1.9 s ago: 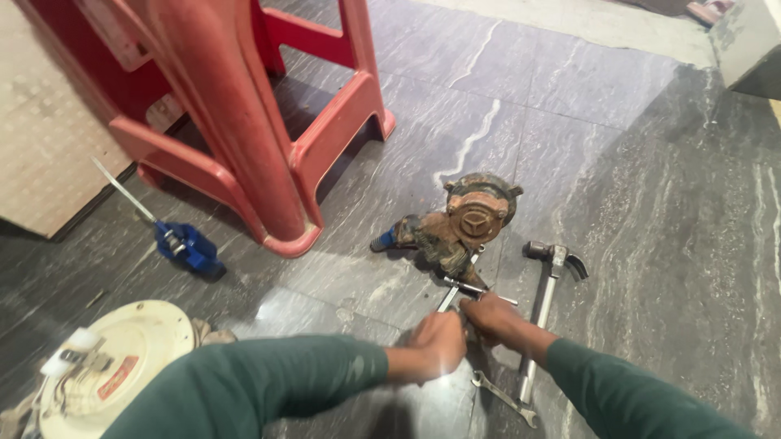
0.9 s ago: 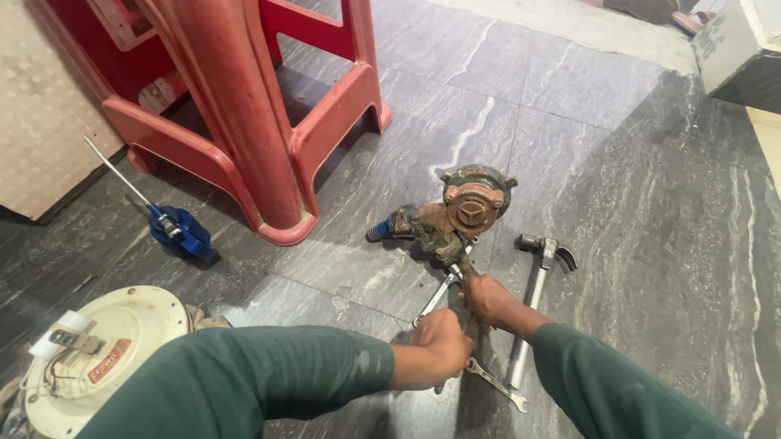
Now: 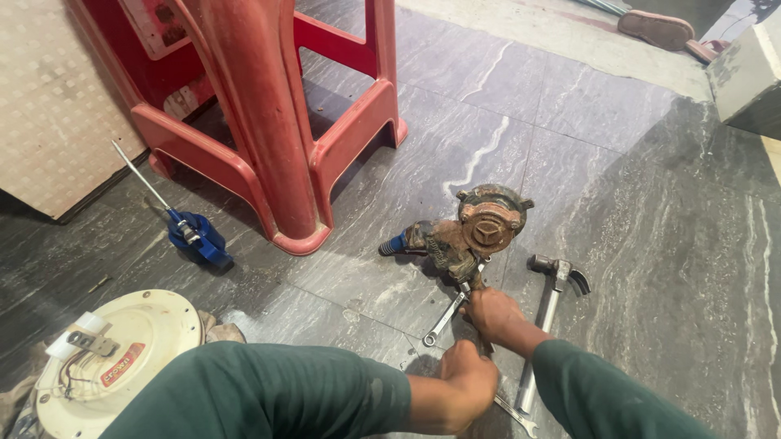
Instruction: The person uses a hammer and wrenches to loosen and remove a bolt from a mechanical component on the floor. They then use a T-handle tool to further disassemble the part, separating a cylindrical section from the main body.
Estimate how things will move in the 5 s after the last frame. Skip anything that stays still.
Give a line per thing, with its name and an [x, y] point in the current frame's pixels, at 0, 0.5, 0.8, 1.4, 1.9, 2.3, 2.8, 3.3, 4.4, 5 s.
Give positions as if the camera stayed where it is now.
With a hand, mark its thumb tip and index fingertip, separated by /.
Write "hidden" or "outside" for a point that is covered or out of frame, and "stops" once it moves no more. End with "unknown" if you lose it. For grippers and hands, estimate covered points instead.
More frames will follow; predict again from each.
claw hammer with steel handle: [549, 311] [549, 311] [549, 311] [549, 311] [549, 311] [547, 309] [558, 316] [564, 395] [524, 379] [488, 331]
T-handle socket wrench: [471, 301] [478, 329] [484, 336] [479, 334] [481, 334] [477, 330] [476, 334] [481, 332] [461, 331] [444, 296]
rusty mechanical assembly with blue fitting: [467, 235] [467, 235] [467, 235] [467, 235] [467, 235] [467, 235] [467, 235] [467, 235] [467, 235] [481, 210]
left hand: [483, 358]/[475, 359] [473, 358]/[467, 362] [488, 366]/[479, 367] [476, 375]/[467, 371] [486, 370]/[469, 365] [479, 374]/[465, 371] [487, 397]/[464, 384] [479, 394]/[471, 376] [441, 381]/[425, 393] [416, 320]/[414, 321]
right hand: [461, 311]/[480, 312] [463, 308]/[474, 318] [467, 308]/[478, 309] [464, 305]/[477, 306] [473, 301]/[482, 294] [512, 328]/[539, 303] [538, 335]/[541, 329] [543, 403]/[560, 413] [498, 413]/[504, 408] [482, 354]/[486, 360]

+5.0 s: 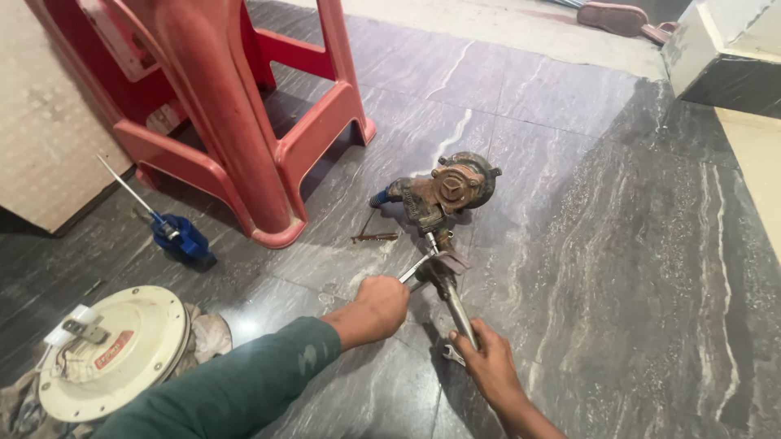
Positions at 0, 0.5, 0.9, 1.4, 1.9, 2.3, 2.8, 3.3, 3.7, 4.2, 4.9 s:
claw hammer with steel handle: [455, 305] [436, 281] [440, 248] [443, 241] [453, 235] [436, 248] [441, 281] [451, 271] [450, 251] stops
T-handle socket wrench: [421, 282] [415, 238] [424, 232] [424, 227] [419, 229] [405, 250] [417, 249] [403, 233] [441, 241] [471, 224] [436, 222]
rusty mechanical assembly with blue fitting: [441, 194] [447, 165] [456, 155] stops
left hand: [396, 306]/[395, 307] [382, 248]/[378, 248] [392, 249]/[390, 250] [389, 238]/[386, 241] [381, 233]/[374, 232] [368, 258]/[366, 259] [366, 254]/[365, 251] [374, 230]/[357, 219] [414, 226]/[399, 209] [441, 221]/[420, 208] [390, 211]/[384, 205]
right hand: [457, 331]/[462, 336] [436, 308]/[441, 307] [439, 284]/[445, 283] [440, 277]/[446, 276] [440, 279]/[453, 269] [428, 298]/[438, 287] [431, 326]/[444, 314] [452, 296]/[457, 300] [473, 225]/[469, 245] [521, 321]/[557, 314] [464, 221]/[460, 241]

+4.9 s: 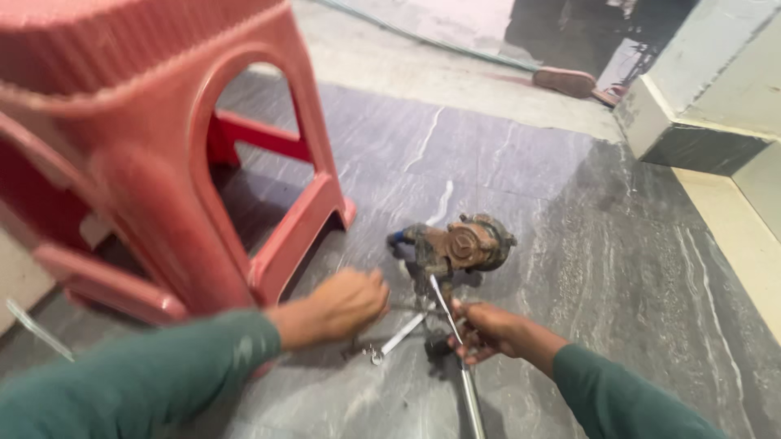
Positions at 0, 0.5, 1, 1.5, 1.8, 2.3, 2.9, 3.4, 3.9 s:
T-handle socket wrench: [427, 310] [417, 335] [403, 328] [410, 309] [423, 331] [414, 332] [414, 338] stops
left hand: [377, 306]/[370, 299] [366, 335]/[361, 315] [355, 339]/[351, 337] [359, 333]/[361, 316] [368, 328]/[369, 321] [367, 342]/[367, 332] [377, 350]/[368, 353] [376, 346]/[364, 352] [378, 355]/[364, 361]
right hand: [454, 303]/[452, 323] [460, 347]/[448, 341] [470, 378]/[456, 351] [469, 297]/[463, 321] [445, 320]/[447, 321] [439, 313]/[439, 317] [438, 312]/[438, 312] [445, 301]/[457, 304] [442, 302]/[439, 301]

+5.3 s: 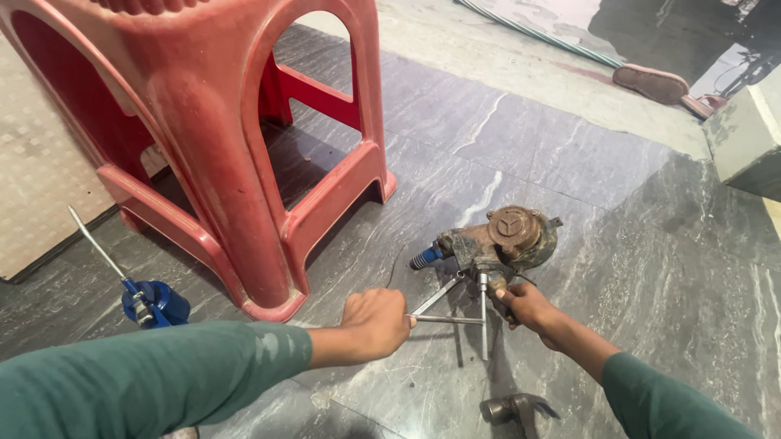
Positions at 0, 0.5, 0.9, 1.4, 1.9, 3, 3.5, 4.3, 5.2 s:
T-handle socket wrench: [454, 320] [463, 322] [475, 316] [473, 318] [469, 317] [486, 307] [483, 315] [477, 325] [472, 327]
left hand: [413, 322]/[395, 328] [419, 325]/[402, 332] [434, 315]/[412, 325] [434, 318]/[415, 328] [430, 318]/[413, 324] [430, 313]/[431, 306] [416, 340]/[420, 336] [404, 343]/[404, 343] [404, 333]/[406, 327]
right hand: [497, 292]/[497, 306] [493, 292]/[500, 303] [501, 289]/[496, 304] [497, 290]/[500, 302] [490, 287]/[505, 295] [499, 298]/[512, 300] [506, 293]/[514, 300] [501, 305]/[512, 307] [499, 314]/[512, 313]

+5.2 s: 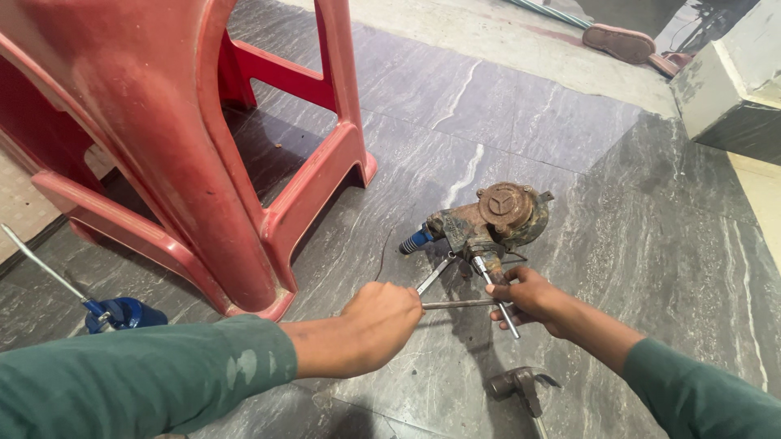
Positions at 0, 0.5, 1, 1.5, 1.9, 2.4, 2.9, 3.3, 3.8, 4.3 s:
T-handle socket wrench: [464, 304] [461, 303] [453, 305] [449, 310] [452, 310] [443, 329] [437, 352] [434, 360] [445, 337] [445, 298]
rusty mechanical assembly with blue fitting: [486, 222] [486, 222] [486, 222] [486, 222] [486, 222] [490, 232] [491, 252] [491, 261] [493, 240] [491, 225]
left hand: [398, 319]/[399, 312] [396, 319]/[396, 311] [406, 316]/[387, 319] [401, 322]/[386, 326] [399, 328]/[388, 325] [389, 341]/[385, 326] [402, 369]/[387, 321] [400, 380]/[388, 329] [407, 360]/[403, 323] [397, 322]/[391, 304]
right hand: [489, 287]/[500, 284] [489, 290]/[501, 283] [484, 288]/[494, 286] [481, 286]/[491, 285] [481, 283]/[494, 283] [474, 301]/[486, 304] [465, 325]/[474, 330] [463, 332]/[473, 333] [472, 309]/[485, 317] [473, 278]/[485, 290]

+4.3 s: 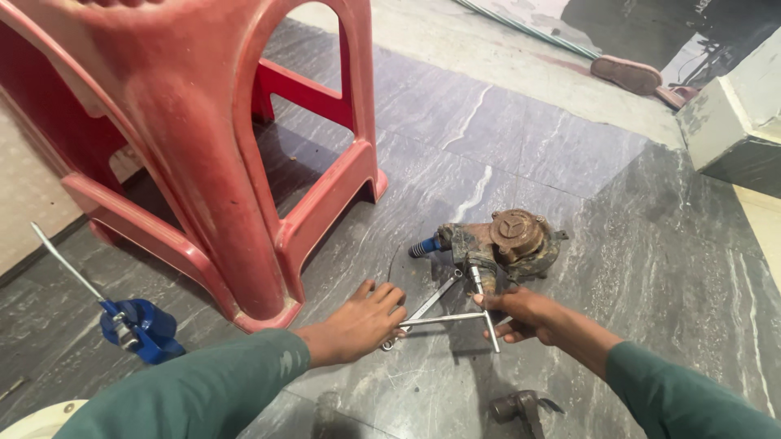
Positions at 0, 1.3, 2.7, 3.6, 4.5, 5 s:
T-handle socket wrench: [449, 317] [412, 332] [460, 286] [457, 293] [465, 302] [459, 291]
rusty mechanical assembly with blue fitting: [498, 246] [494, 292] [499, 303] stops
left hand: [401, 339]/[395, 320] [356, 326]/[356, 317] [408, 297]/[395, 314] [410, 305]/[397, 322] [421, 327]/[411, 345] [412, 307]/[402, 323]
right hand: [479, 298]/[490, 311] [498, 280]/[506, 311] [509, 277]/[503, 273] [502, 286]/[506, 280] [503, 288]/[499, 277] [496, 285]/[496, 274]

